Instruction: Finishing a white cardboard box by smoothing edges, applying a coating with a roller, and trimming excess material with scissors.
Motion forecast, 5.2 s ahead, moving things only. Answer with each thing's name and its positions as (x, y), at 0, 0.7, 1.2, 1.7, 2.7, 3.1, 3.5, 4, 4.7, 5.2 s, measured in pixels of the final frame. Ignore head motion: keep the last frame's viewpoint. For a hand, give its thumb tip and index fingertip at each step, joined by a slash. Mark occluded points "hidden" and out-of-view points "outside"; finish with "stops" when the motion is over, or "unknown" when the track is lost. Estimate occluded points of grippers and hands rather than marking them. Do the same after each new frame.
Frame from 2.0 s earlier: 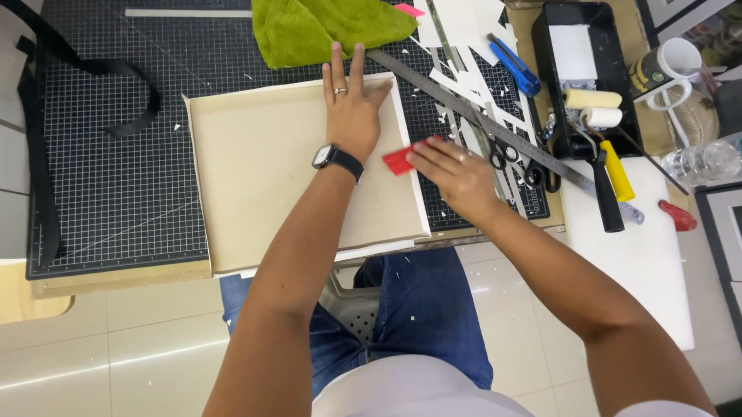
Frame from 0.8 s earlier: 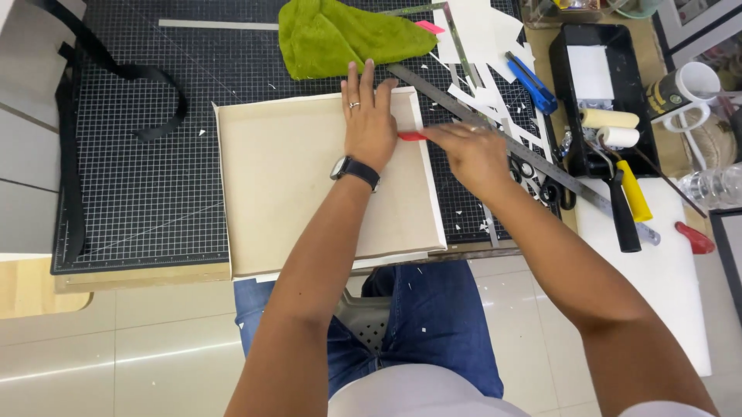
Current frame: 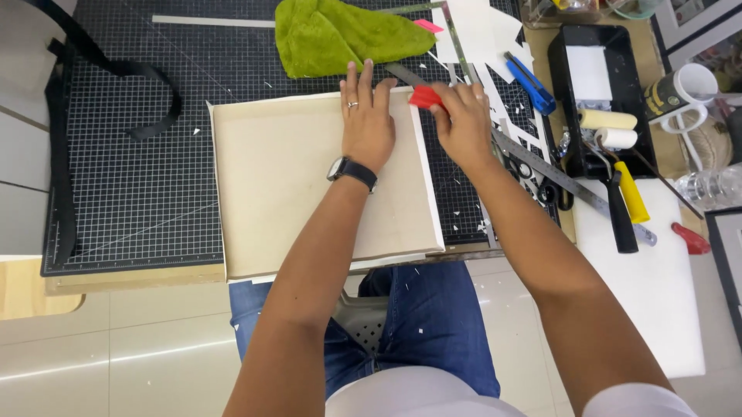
red plastic squeegee: (427, 97) (421, 116) (425, 106) (430, 116) (438, 217) (439, 238) (441, 235) (432, 159) (473, 120) (492, 149)
left hand: (373, 113)/(391, 80) (373, 115)/(392, 81) (371, 115)/(391, 81) (372, 116)/(394, 84) (370, 115)/(392, 84) (370, 114)/(392, 86) (370, 115)/(389, 83) (369, 115)/(392, 82) (384, 184)/(388, 149) (320, 273)/(354, 306)
right hand: (433, 99)/(431, 84) (429, 118)/(425, 101) (434, 120)/(430, 102) (434, 125)/(433, 108) (448, 225)/(440, 210) (449, 243)/(441, 227) (451, 244)/(443, 229) (437, 165)/(430, 155) (476, 127)/(479, 105) (336, 100)/(335, 68)

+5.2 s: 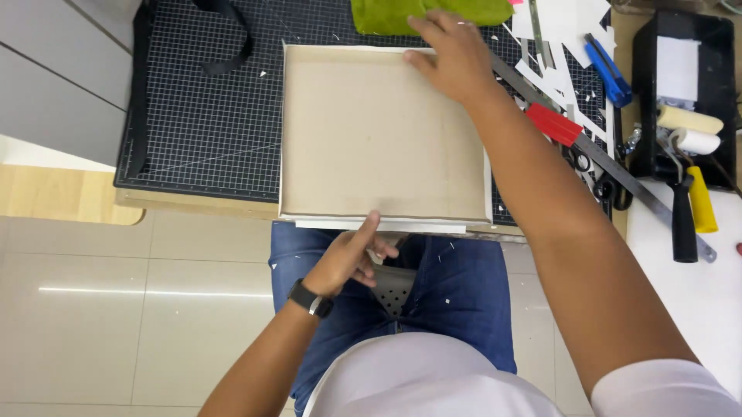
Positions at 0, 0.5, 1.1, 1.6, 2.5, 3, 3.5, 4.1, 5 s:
shallow white cardboard box: (385, 134) (399, 145) (400, 195) (385, 200) (371, 177) (361, 190) (387, 228) (369, 248) (347, 197)
black-handled scissors: (576, 158) (576, 158) (576, 158) (576, 158) (578, 157) (584, 160) (510, 237) (486, 233) (526, 211)
left hand: (372, 214)/(396, 255) (357, 214)/(370, 243) (311, 146)/(296, 180) (423, 143)/(428, 127) (487, 179)/(476, 164) (456, 202)/(453, 196) (442, 252)/(437, 245) (435, 267)/(430, 257) (473, 187)/(482, 171)
right hand: (411, 51)/(416, 19) (448, 62)/(456, 69) (477, 212)/(486, 235) (438, 259)/(439, 268) (572, 168)/(586, 168) (580, 174)/(595, 172) (498, 262)/(516, 240) (488, 251)/(503, 223) (513, 233)/(532, 229)

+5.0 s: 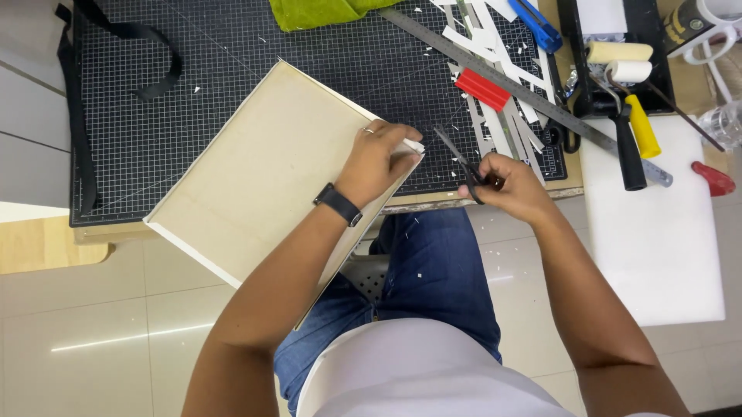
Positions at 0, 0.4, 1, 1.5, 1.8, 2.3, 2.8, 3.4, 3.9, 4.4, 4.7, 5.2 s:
shallow white cardboard box: (284, 188) (283, 188) (282, 186) (282, 186) (282, 189) (283, 189) (284, 186) (266, 222) (252, 227) (249, 227) (263, 251) (270, 236)
black-handled scissors: (466, 168) (455, 173) (459, 164) (428, 193) (421, 179) (417, 178) (450, 176) (413, 190) (395, 194) (404, 192) (403, 170) (345, 184)
left hand: (414, 156)/(418, 138) (418, 161)/(417, 136) (425, 161)/(418, 123) (412, 167)/(421, 108) (411, 169)/(419, 111) (411, 168)/(418, 112) (393, 196)/(405, 148) (340, 227)/(343, 151) (328, 237)/(332, 161) (337, 249)/(338, 177) (361, 292)/(386, 259) (312, 122)/(304, 89)
right hand: (463, 193)/(481, 186) (463, 198)/(476, 190) (459, 187)/(473, 187) (420, 209)/(436, 204) (414, 197)/(429, 190) (406, 191)/(422, 195) (436, 191)/(451, 195) (428, 207)/(436, 180) (416, 206)/(424, 173) (409, 200)/(425, 192) (395, 189)/(411, 190) (344, 202)/(357, 195)

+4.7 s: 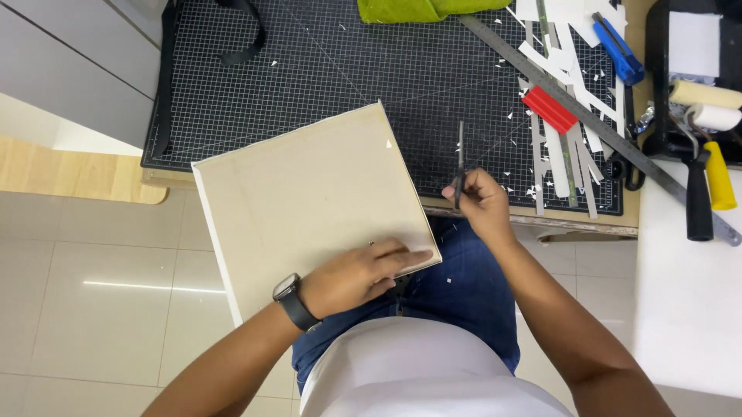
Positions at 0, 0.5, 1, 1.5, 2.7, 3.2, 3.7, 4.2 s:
shallow white cardboard box: (315, 218) (316, 209) (315, 206) (317, 211) (313, 211) (339, 129) (352, 91) (349, 95)
black-handled scissors: (460, 169) (406, 169) (387, 183) (413, 129) (429, 129) (431, 203) (515, 188) (498, 197)
left hand: (398, 277)/(430, 249) (378, 109)/(377, 77) (380, 92)/(383, 56) (381, 120)/(368, 71) (304, 125)/(304, 78) (414, 72)/(446, 49) (440, 159)/(458, 139) (432, 157)/(446, 140)
right hand: (444, 189)/(460, 193) (396, 190)/(410, 186) (386, 204)/(408, 196) (424, 154)/(436, 142) (421, 148)/(423, 158) (418, 228)/(419, 193) (491, 202)/(490, 211) (479, 214)/(494, 219)

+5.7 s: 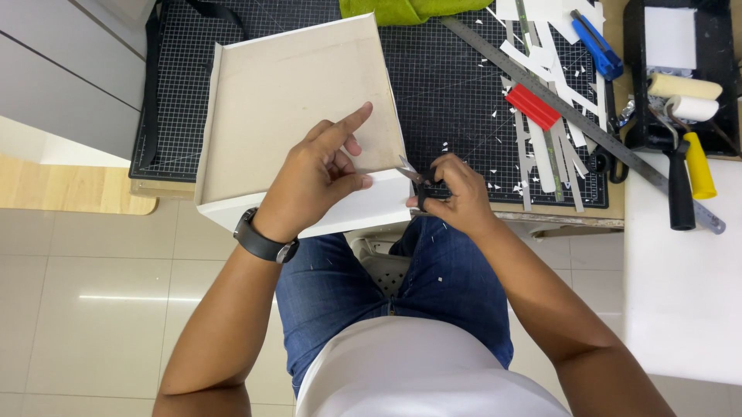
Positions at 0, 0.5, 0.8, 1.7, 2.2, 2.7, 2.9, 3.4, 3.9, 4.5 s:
shallow white cardboard box: (301, 125) (357, 119) (357, 119) (357, 119) (372, 111) (387, 108) (381, 100) (368, 152) (376, 150) (373, 143)
black-handled scissors: (416, 178) (522, 166) (548, 172) stops
left hand: (367, 180)/(368, 112) (446, 170)/(459, 122) (405, 152)/(420, 126) (282, 19)/outside (270, 51)/(265, 57) (281, 158)/(204, 128) (288, 144)/(211, 99) (299, 180)/(266, 161) (453, 159)/(450, 114) (492, 157)/(489, 107)
right hand: (412, 196)/(437, 186) (503, 169)/(525, 177) (543, 189)/(547, 184) (422, 213)/(421, 209) (468, 186)/(445, 164) (458, 197)/(506, 143) (479, 138)/(520, 105) (442, 136)/(466, 132) (476, 138)/(480, 137) (544, 162)/(539, 156)

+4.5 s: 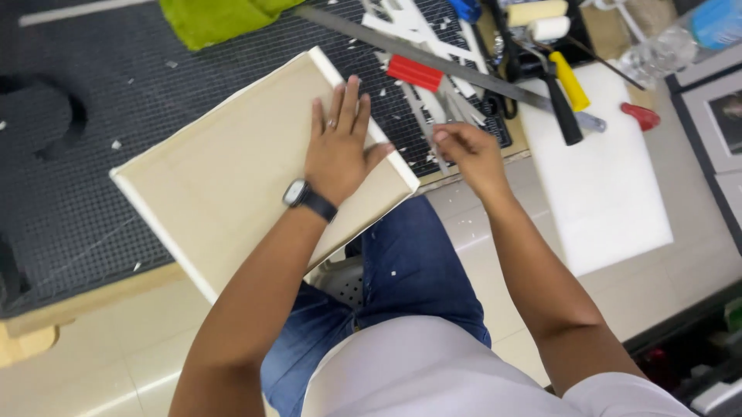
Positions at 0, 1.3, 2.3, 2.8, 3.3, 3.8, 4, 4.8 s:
long thin dark brush: (604, 63) outside (539, 121) (499, 229) (491, 228) (545, 196) (645, 117) (590, 17)
left hand: (392, 147)/(368, 98) (412, 202)/(415, 187) (411, 210)/(417, 188) (408, 209)/(412, 189) (407, 212)/(411, 189) (407, 212)/(413, 196) (404, 212)/(405, 201) (403, 216)/(401, 187)
right hand: (440, 133)/(434, 128) outside unknown

